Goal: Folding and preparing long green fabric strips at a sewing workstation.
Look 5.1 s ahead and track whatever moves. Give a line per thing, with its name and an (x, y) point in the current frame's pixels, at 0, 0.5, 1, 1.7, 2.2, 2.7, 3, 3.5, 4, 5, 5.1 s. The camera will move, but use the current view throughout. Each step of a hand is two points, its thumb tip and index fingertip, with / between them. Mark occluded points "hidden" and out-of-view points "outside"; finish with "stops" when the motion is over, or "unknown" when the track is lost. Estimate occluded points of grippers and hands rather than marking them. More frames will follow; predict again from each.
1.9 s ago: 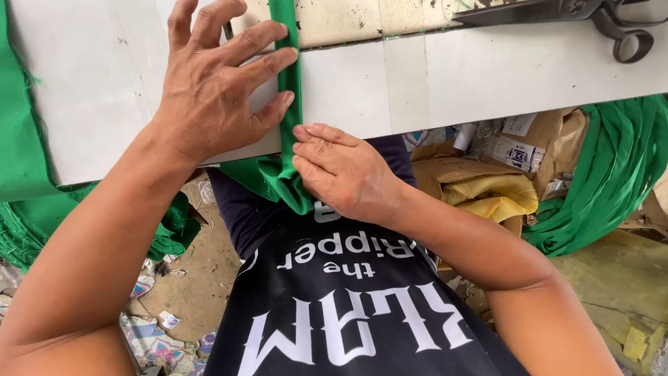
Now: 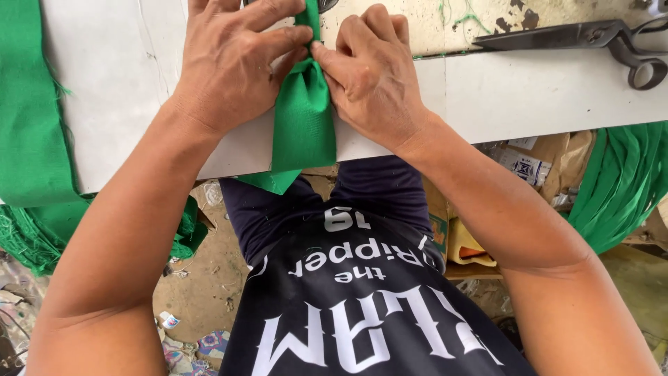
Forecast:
long green fabric strip: (305, 99) (330, 152) (347, 188) (336, 216) (330, 217) (330, 222) (324, 230) (324, 231) (318, 231) (326, 195) (329, 195)
right hand: (315, 42)/(323, 48) (331, 164)/(336, 169) (316, 241)/(310, 205) (366, 222)/(363, 223) (348, 234)/(354, 236) (343, 245)/(350, 244) (335, 259)/(341, 260) (335, 264)/(332, 264) (334, 275)/(319, 268) (334, 244)/(332, 251) (337, 243)/(334, 250)

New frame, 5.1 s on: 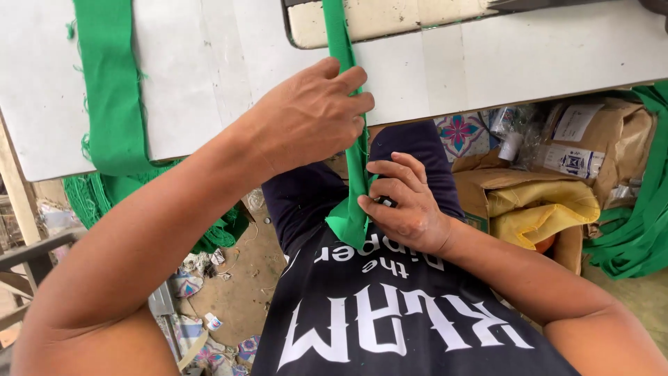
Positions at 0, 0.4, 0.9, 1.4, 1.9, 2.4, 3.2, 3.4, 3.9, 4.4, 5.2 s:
long green fabric strip: (356, 151) (360, 151) (364, 152) (360, 158) (358, 157) (349, 115) (346, 111) (348, 112) (347, 114) (341, 118) (348, 112)
left hand: (353, 121)/(330, 131) (380, 128)/(352, 127) (352, 107)/(342, 125) (350, 115)/(343, 137) (357, 115)/(350, 135) (353, 92)/(349, 75) (338, 37)/(339, 40) (341, 28)/(328, 43) (318, 42)/(329, 55) (320, 27)/(310, 52) (341, 51)/(334, 11)
right hand: (364, 198)/(362, 203) (373, 195)/(367, 201) (372, 183)/(374, 190) (374, 193)/(375, 199) (371, 196)/(372, 204) (366, 200)/(361, 198) (363, 202)/(360, 198) (361, 204)/(359, 198) (359, 205)/(357, 200) (356, 209)/(355, 206) (359, 204)/(360, 200)

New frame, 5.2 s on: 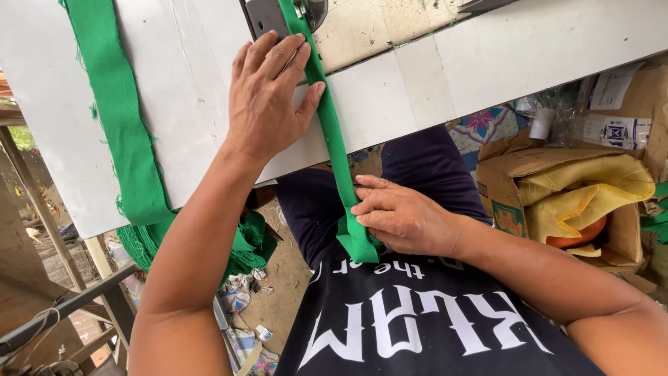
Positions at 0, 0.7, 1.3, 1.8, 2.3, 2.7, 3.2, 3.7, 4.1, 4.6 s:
long green fabric strip: (335, 141) (332, 158) (328, 145) (330, 144) (336, 142) (329, 140) (323, 124) (326, 115) (324, 116) (317, 110)
left hand: (320, 84)/(306, 50) (321, 96)/(315, 59) (318, 93)/(308, 65) (311, 79)/(301, 47) (326, 93)/(300, 81) (325, 104)/(315, 68) (315, 83)/(307, 59) (314, 74)/(308, 50) (315, 84)/(310, 60) (312, 65)/(306, 58)
right hand: (360, 228)/(360, 224) (358, 238)/(355, 235) (352, 224)/(348, 221) (355, 209)/(348, 207) (358, 207)/(357, 211) (347, 214)/(345, 217) (335, 191)/(335, 187) (338, 159)/(338, 161) (336, 145)/(333, 148) (324, 114)/(324, 120)

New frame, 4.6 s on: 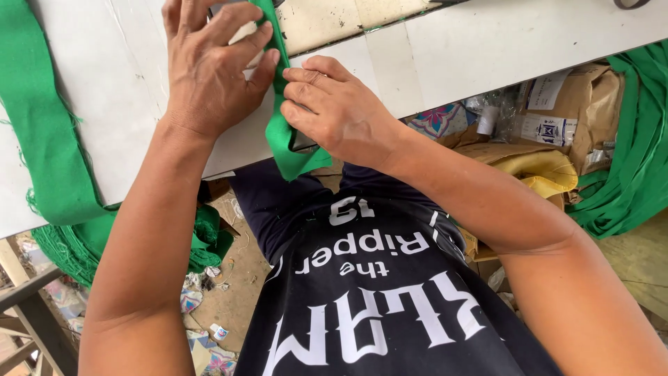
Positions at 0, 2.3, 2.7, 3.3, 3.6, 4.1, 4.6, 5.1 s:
long green fabric strip: (280, 94) (254, 79) (258, 82) (280, 66) (292, 71) (297, 103) (303, 106) (299, 109)
right hand: (289, 99)/(288, 106) (324, 191)/(319, 193) (316, 209)/(326, 214) (309, 178)/(318, 174) (325, 193)/(326, 195) (365, 177)/(357, 183) (343, 192)/(344, 194) (340, 200)/(343, 201)

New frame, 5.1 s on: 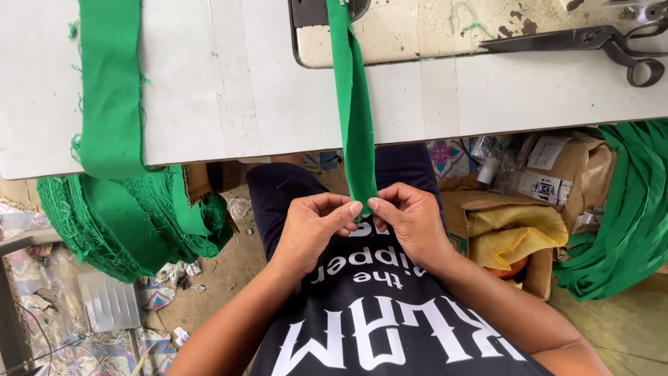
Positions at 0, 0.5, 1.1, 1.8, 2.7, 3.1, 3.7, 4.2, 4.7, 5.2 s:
long green fabric strip: (354, 110) (351, 120) (343, 117) (342, 124) (353, 113) (360, 113) (357, 111) (358, 107) (352, 114) (351, 97)
left hand: (358, 204)/(356, 201) (349, 209)/(348, 213) (347, 220)/(344, 217) (349, 223)/(347, 212) (353, 202)/(350, 206) (359, 132)/(346, 132) (359, 121)/(348, 136) (363, 137)/(345, 139) (375, 132)/(362, 142) (352, 65)/(352, 83)
right hand: (372, 201)/(373, 202) (369, 203)/(378, 205) (354, 214)/(356, 213) (359, 218)/(354, 220) (360, 205)/(365, 209) (372, 202)/(369, 207) (385, 200)/(380, 207) (371, 206)/(377, 208) (372, 193)/(370, 200) (368, 194)/(376, 200)

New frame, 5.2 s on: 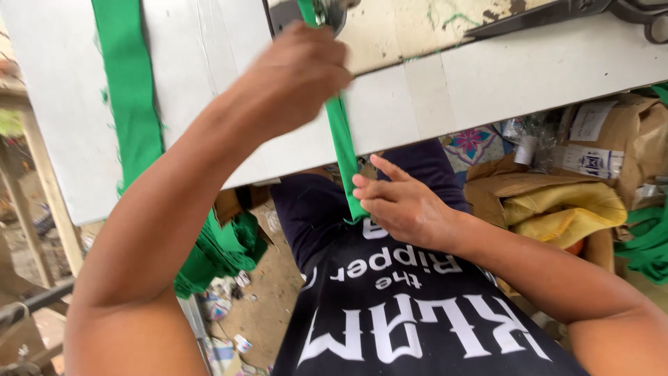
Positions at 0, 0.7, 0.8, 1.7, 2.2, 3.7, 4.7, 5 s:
long green fabric strip: (335, 113) (337, 102) (338, 101) (336, 105) (334, 103) (333, 116) (331, 98) (330, 83)
left hand: (332, 82)/(335, 98) (325, 65)/(314, 83) (319, 65)/(316, 85) (305, 67)/(309, 86) (311, 69)/(312, 90) (334, 104)/(327, 58) (328, 86)/(329, 55) (329, 72)/(323, 51)
right hand: (365, 201)/(372, 207) (365, 197)/(384, 199) (366, 197)/(384, 198) (357, 195)/(365, 201) (346, 198)/(357, 205) (353, 212)/(348, 208) (341, 170)/(341, 166) (343, 143)/(338, 143)

